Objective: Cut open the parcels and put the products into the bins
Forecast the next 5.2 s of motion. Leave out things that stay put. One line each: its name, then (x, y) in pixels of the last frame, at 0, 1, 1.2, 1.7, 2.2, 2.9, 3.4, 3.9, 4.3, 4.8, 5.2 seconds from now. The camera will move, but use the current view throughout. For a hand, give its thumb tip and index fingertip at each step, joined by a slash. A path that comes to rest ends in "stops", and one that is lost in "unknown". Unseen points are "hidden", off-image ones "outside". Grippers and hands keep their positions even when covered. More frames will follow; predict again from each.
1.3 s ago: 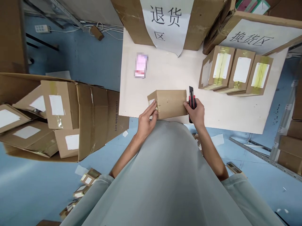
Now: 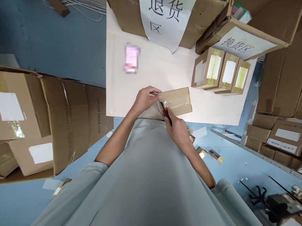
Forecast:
red and black utility knife: (166, 113) (166, 124) (167, 124) (164, 116) (161, 115) (194, 108) (191, 109) (189, 108) (190, 111) (189, 118) (191, 109)
left hand: (163, 97)/(162, 94) (160, 98)/(160, 94) (161, 98)/(160, 94) (159, 98)/(159, 94) (158, 99)/(158, 95) (188, 104)/(188, 96) (186, 105)/(188, 98) (186, 106)/(188, 100) (186, 106)/(189, 101) (187, 106)/(189, 100) (165, 108)/(169, 100)
right hand: (167, 118)/(166, 108) (170, 134)/(167, 121) (170, 132)/(168, 120) (169, 125)/(167, 115) (170, 122)/(161, 113) (194, 109)/(191, 105) (192, 113)/(190, 106) (191, 117)/(192, 107) (193, 120)/(193, 110) (192, 125)/(192, 117) (190, 109)/(189, 104)

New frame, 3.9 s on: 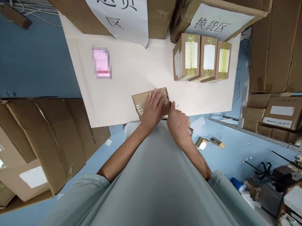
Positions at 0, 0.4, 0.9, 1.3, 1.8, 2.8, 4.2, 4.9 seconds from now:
small cardboard parcel with white labels: (151, 105) (153, 105) (153, 105) (144, 107) (136, 108) (161, 103) (161, 103) (144, 106)
red and black utility knife: (170, 105) (173, 108) (173, 115) (176, 104) (162, 104) (154, 105) (188, 102) (173, 102)
left hand: (167, 104)/(169, 96) (166, 104)/(170, 98) (167, 104)/(169, 97) (143, 111)/(146, 101) (121, 117)/(108, 104) (147, 109)/(145, 101) (146, 108)/(143, 102) (123, 109)/(119, 103)
right hand: (174, 114)/(174, 103) (177, 118)/(176, 106) (176, 123)/(176, 113) (175, 105)/(174, 100) (160, 102)/(159, 103) (159, 107)/(155, 103) (189, 103)/(186, 101) (172, 103)/(169, 101)

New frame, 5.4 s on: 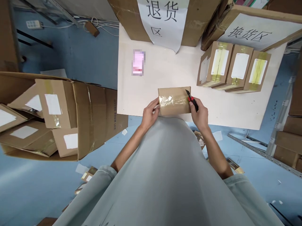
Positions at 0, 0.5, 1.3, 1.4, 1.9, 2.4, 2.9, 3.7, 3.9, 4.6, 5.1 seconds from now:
small cardboard parcel with white labels: (174, 102) (175, 102) (174, 102) (174, 102) (174, 103) (176, 101) (176, 102) (176, 102) (176, 102) (174, 102) (158, 106)
red and black utility knife: (193, 100) (177, 112) (157, 109) (158, 111) (173, 122) (202, 108) (198, 106) (202, 119) (203, 115) (206, 120) (200, 105)
left hand: (160, 105)/(162, 98) (165, 94)/(165, 90) (164, 95)/(164, 92) (163, 95)/(164, 92) (163, 94)/(165, 90) (189, 102)/(193, 98) (188, 102)/(193, 98) (187, 103)/(191, 100) (187, 102)/(191, 99) (182, 105)/(186, 100) (146, 114)/(147, 105)
right hand: (191, 102)/(189, 98) (180, 113)/(179, 106) (165, 112)/(166, 111) (166, 115)/(167, 113) (175, 123)/(175, 117) (198, 109)/(197, 102) (196, 105)/(195, 101) (197, 118)/(198, 114) (196, 112)/(197, 105) (200, 117)/(203, 110) (199, 107)/(205, 101)

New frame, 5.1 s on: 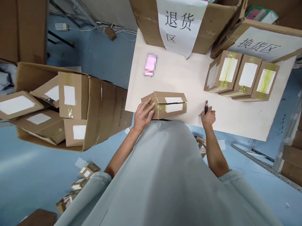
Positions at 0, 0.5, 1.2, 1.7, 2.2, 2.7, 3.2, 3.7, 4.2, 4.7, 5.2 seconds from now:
small cardboard parcel with white labels: (166, 105) (168, 101) (177, 106) (178, 98) (178, 101) (178, 102) (175, 102) (172, 101) (175, 101) (173, 104) (173, 104)
green and pink product box: hidden hidden hidden (182, 98) (182, 98) (182, 98) (189, 102) (189, 103) (187, 99) (182, 78) (188, 80)
left hand: (153, 111)/(156, 103) (151, 105)/(152, 99) (163, 112)/(160, 105) (161, 110)/(161, 95) (174, 113)/(178, 108) (162, 108)/(163, 99) (180, 102)/(185, 98) (183, 106)/(188, 98) (178, 104)/(183, 96) (180, 76)/(168, 49) (179, 29)/(175, 43)
right hand: (204, 111)/(211, 106) (189, 102)/(185, 105) (193, 107)/(194, 100) (182, 101)/(197, 87) (197, 103)/(202, 95) (190, 110)/(192, 97) (186, 114)/(191, 92) (185, 114)/(190, 92) (186, 113)/(193, 90) (178, 103)/(196, 83) (186, 104)/(190, 87)

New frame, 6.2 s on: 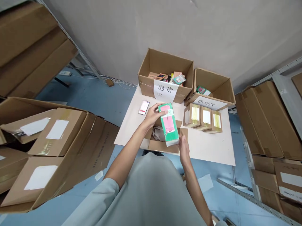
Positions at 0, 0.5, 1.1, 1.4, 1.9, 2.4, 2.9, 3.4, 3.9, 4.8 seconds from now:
small cardboard parcel with white labels: (163, 136) (163, 136) (163, 136) (163, 136) (163, 136) (163, 136) (163, 136) (165, 135) (198, 173) hidden
green and pink product box: (168, 124) (168, 127) (179, 129) (187, 128) (205, 110) (203, 84) (199, 89) stops
left hand: (168, 112)/(166, 105) (161, 117)/(160, 111) (177, 111)/(177, 103) (200, 115)/(199, 106) (219, 117)/(215, 108) (214, 88)/(209, 84) (151, 123)/(144, 121) (153, 128)/(156, 130) (193, 158)/(194, 155) (204, 149)/(201, 148)
right hand: (180, 135)/(180, 129) (163, 145)/(171, 134) (182, 143)/(179, 140) (197, 139)/(191, 138) (221, 117)/(219, 117) unknown

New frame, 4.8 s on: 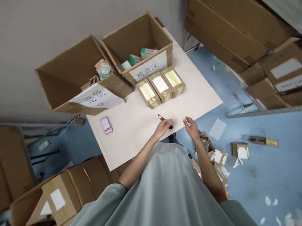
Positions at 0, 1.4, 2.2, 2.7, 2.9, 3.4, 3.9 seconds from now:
small cardboard parcel with yellow tape: (148, 94) (131, 112) (129, 136) (135, 136) (132, 136) (136, 140) (131, 136)
left hand: (172, 122)/(173, 121) (134, 121)/(134, 124) (121, 144)/(119, 138) (131, 149)/(129, 142) (124, 148)/(123, 143) (128, 151)/(127, 145) (121, 144)/(123, 139)
right hand: (183, 119)/(183, 117) (137, 110)/(139, 102) (137, 134)/(141, 127) (143, 141)/(147, 135) (142, 137)/(147, 131) (145, 136)/(149, 131) unknown

